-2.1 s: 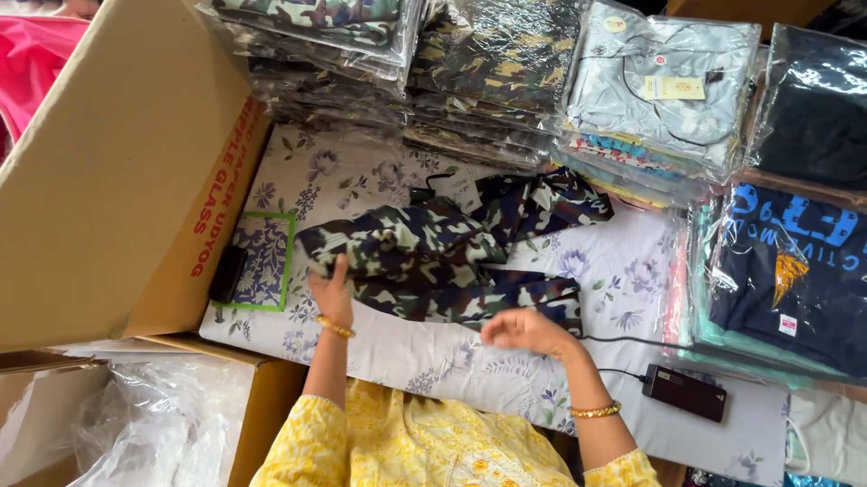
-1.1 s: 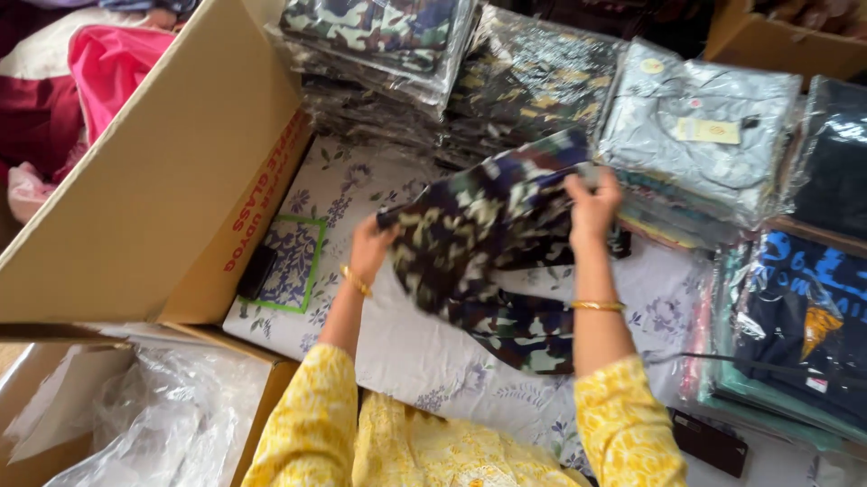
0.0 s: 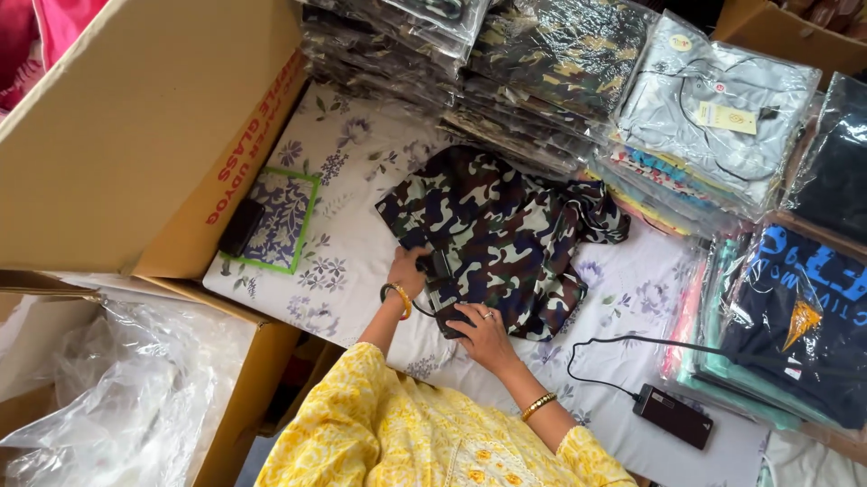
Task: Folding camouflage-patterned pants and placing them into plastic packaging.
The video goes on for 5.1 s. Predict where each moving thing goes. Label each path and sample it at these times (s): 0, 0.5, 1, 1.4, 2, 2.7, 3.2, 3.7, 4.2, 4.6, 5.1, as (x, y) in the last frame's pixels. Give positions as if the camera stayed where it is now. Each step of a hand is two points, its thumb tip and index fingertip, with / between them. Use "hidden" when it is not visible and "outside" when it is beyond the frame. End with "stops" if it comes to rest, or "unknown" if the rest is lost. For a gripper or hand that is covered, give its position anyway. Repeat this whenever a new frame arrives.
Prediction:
camouflage pants: (499, 241) (499, 240) (504, 241) (510, 246) (528, 249) (558, 278) (432, 332) (540, 206) (428, 253) (428, 253) (446, 241)
left hand: (417, 274)/(423, 250) (430, 274)/(428, 260) (489, 282)/(498, 249) (467, 252)/(466, 223) (440, 229)/(432, 217) (450, 306)/(459, 289) (305, 315)/(267, 282) (319, 152)/(263, 119) (260, 244)/(232, 221) (262, 253)/(233, 256) (257, 250)/(218, 247)
right hand: (459, 342)/(449, 322) (504, 285)/(505, 270) (474, 359)/(458, 334) (468, 351)/(458, 332) (486, 317)/(482, 313) (472, 327)/(483, 307) (484, 366)/(492, 346) (752, 266)/(776, 290) (517, 322)/(527, 297) (574, 244)/(586, 235) (625, 292)/(642, 288)

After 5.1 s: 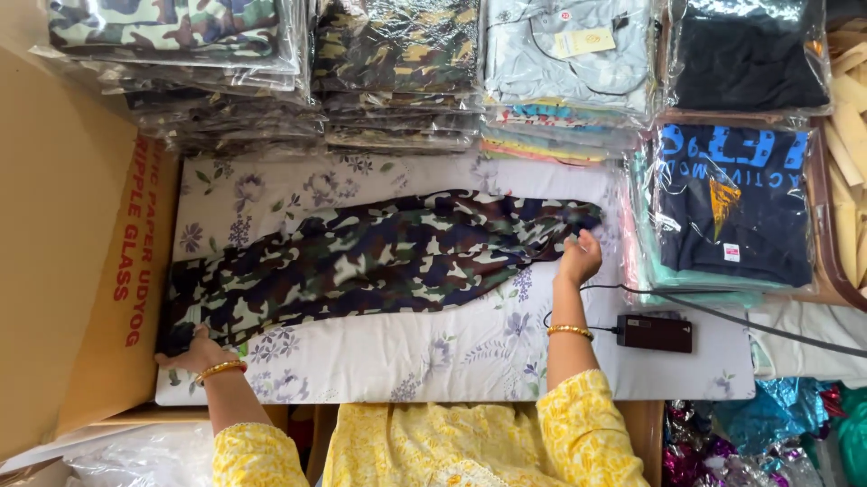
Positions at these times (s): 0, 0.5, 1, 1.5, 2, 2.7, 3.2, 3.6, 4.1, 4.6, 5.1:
camouflage pants: (379, 257) (381, 250) (378, 251) (378, 251) (382, 244) (387, 259) (375, 251) (352, 233) (359, 258) (360, 251) (361, 242)
left hand: (197, 339)/(155, 353) (198, 341)/(185, 344) (209, 336)/(178, 348) (211, 333)/(175, 349) (175, 342)/(193, 337) (206, 306)/(188, 326) (171, 244)/(144, 228) (149, 260)/(129, 246) (295, 290)/(286, 285) (395, 290)/(396, 286) (410, 302)/(407, 276)
right hand: (568, 238)/(582, 228) (554, 224)/(554, 215) (555, 243)/(552, 233) (578, 201)/(586, 186) (561, 165)/(574, 153) (587, 237)/(600, 245) (628, 223)/(625, 222) (612, 243)/(625, 239) (590, 260)/(602, 263) (593, 246)/(606, 245) (562, 234)/(577, 205)

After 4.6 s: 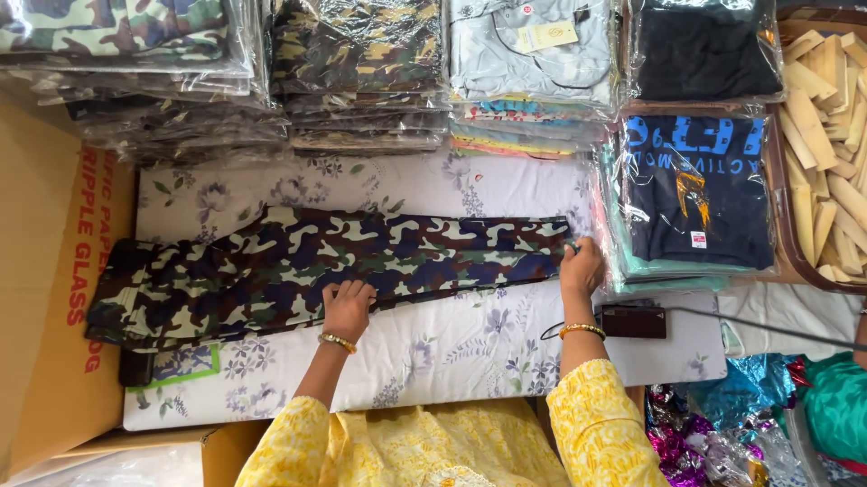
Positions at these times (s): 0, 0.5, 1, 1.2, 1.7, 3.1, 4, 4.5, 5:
camouflage pants: (332, 264) (331, 255) (329, 260) (324, 258) (305, 272) (427, 257) (412, 258) (397, 264) (400, 256)
left hand: (370, 301)/(371, 297) (386, 312)/(382, 286) (389, 314)/(382, 284) (392, 320)/(386, 286) (361, 274)/(373, 268) (293, 296)/(270, 289) (334, 301)/(324, 267) (375, 292)/(364, 261) (388, 273)/(382, 241)
right hand: (566, 244)/(579, 242) (535, 234)/(548, 204) (559, 218)/(559, 213) (543, 225)/(558, 202) (470, 250)/(476, 238) (480, 268)/(481, 251) (429, 272)/(430, 257) (435, 282)/(437, 268) (446, 266)/(459, 234)

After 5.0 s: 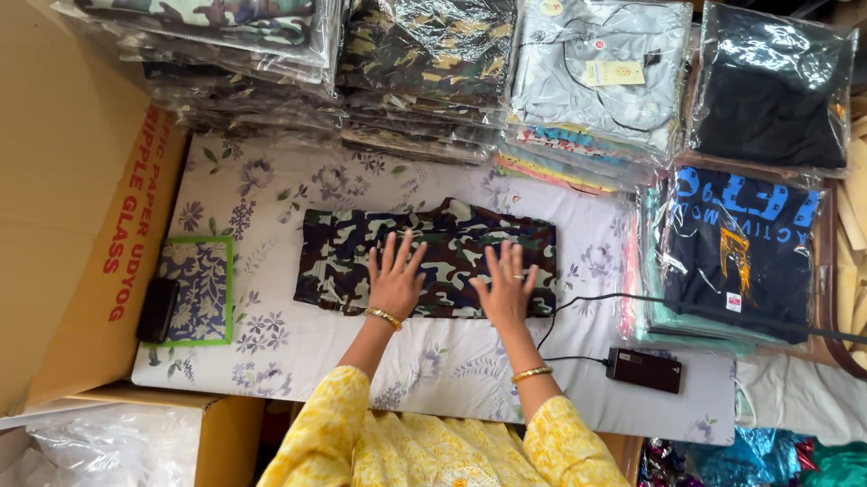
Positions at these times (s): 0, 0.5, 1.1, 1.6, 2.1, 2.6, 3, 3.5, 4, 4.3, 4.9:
camouflage pants: (433, 261) (433, 259) (436, 268) (431, 267) (429, 271) (431, 267) (429, 269) (424, 272) (376, 265) (371, 261) (431, 209)
left hand: (421, 275)/(421, 244) (415, 261)/(407, 234) (340, 232)/(314, 225) (347, 240)/(339, 219) (305, 292)/(285, 275) (325, 288)/(296, 269) (329, 290)/(313, 262) (395, 282)/(400, 274) (329, 273)/(315, 247) (325, 273)/(292, 258) (428, 272)/(445, 229)
right hand: (477, 279)/(496, 251) (467, 276)/(483, 245) (467, 277)/(482, 247) (467, 279)/(480, 250) (465, 282)/(479, 252) (465, 296)/(479, 265) (478, 297)/(490, 271) (493, 280)/(504, 272) (419, 324)/(422, 291) (444, 323)/(447, 303) (503, 307)/(507, 293)

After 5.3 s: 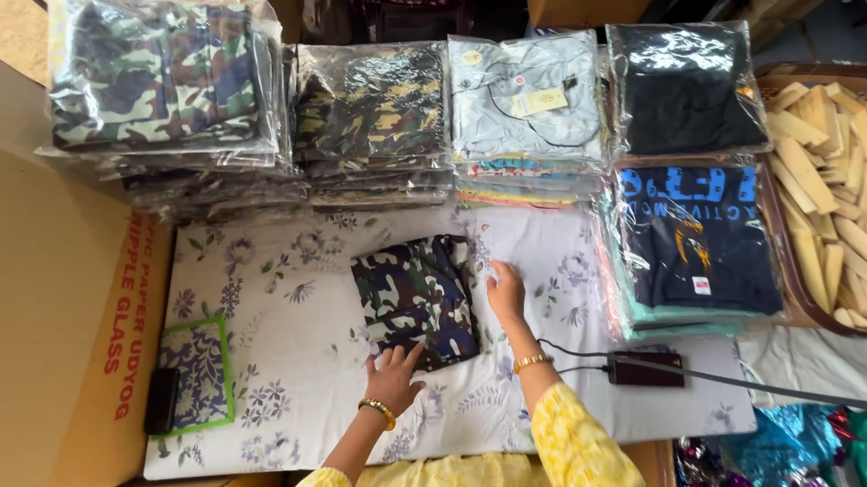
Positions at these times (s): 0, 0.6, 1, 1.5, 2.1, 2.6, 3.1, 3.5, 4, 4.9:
left hand: (421, 386)/(419, 343) (414, 366)/(420, 353) (440, 369)/(453, 331) (433, 342)/(444, 321) (418, 313)/(411, 298) (416, 248)/(409, 232) (413, 242)/(419, 224) (413, 246)/(420, 227) (412, 239)/(422, 219) (448, 365)/(441, 318)
right hand: (489, 278)/(492, 261) (491, 262)/(488, 261) (482, 269)/(477, 254) (485, 358)/(486, 350) (467, 301)/(467, 285) (448, 279)/(453, 252) (430, 279)/(446, 258) (434, 299)/(448, 279) (416, 264)/(413, 259) (480, 309)/(480, 304)

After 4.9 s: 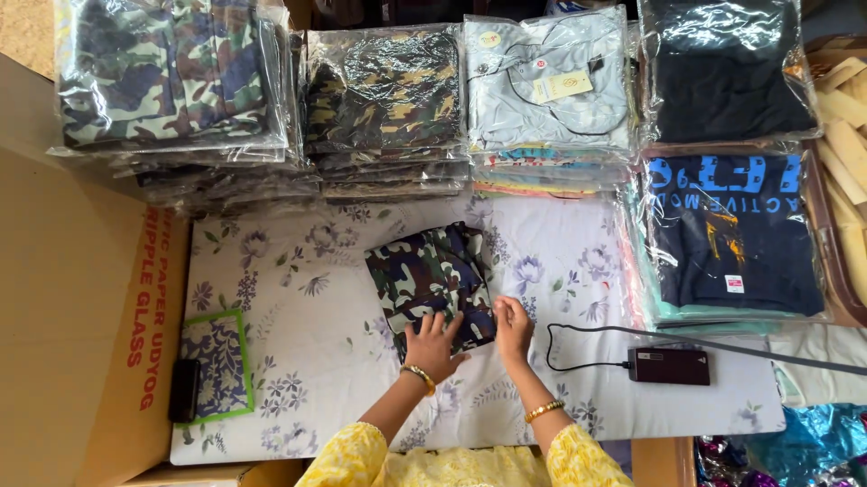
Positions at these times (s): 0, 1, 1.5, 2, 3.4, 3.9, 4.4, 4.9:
camouflage pants: (431, 287) (435, 284) (433, 282) (431, 286) (443, 304) (443, 281) (443, 290) (441, 298)
left hand: (468, 360)/(460, 312) (467, 291)/(472, 286) (475, 336)/(490, 300) (469, 285)/(476, 251) (438, 335)/(408, 312) (463, 327)/(439, 301) (289, 419)/(284, 403) outside
right hand: (501, 302)/(500, 297) (465, 247)/(466, 239) (487, 246)/(489, 238) (477, 295)/(491, 281) (479, 334)/(475, 299) (465, 341)/(470, 299) (465, 335)/(473, 301) (466, 349)/(471, 310)

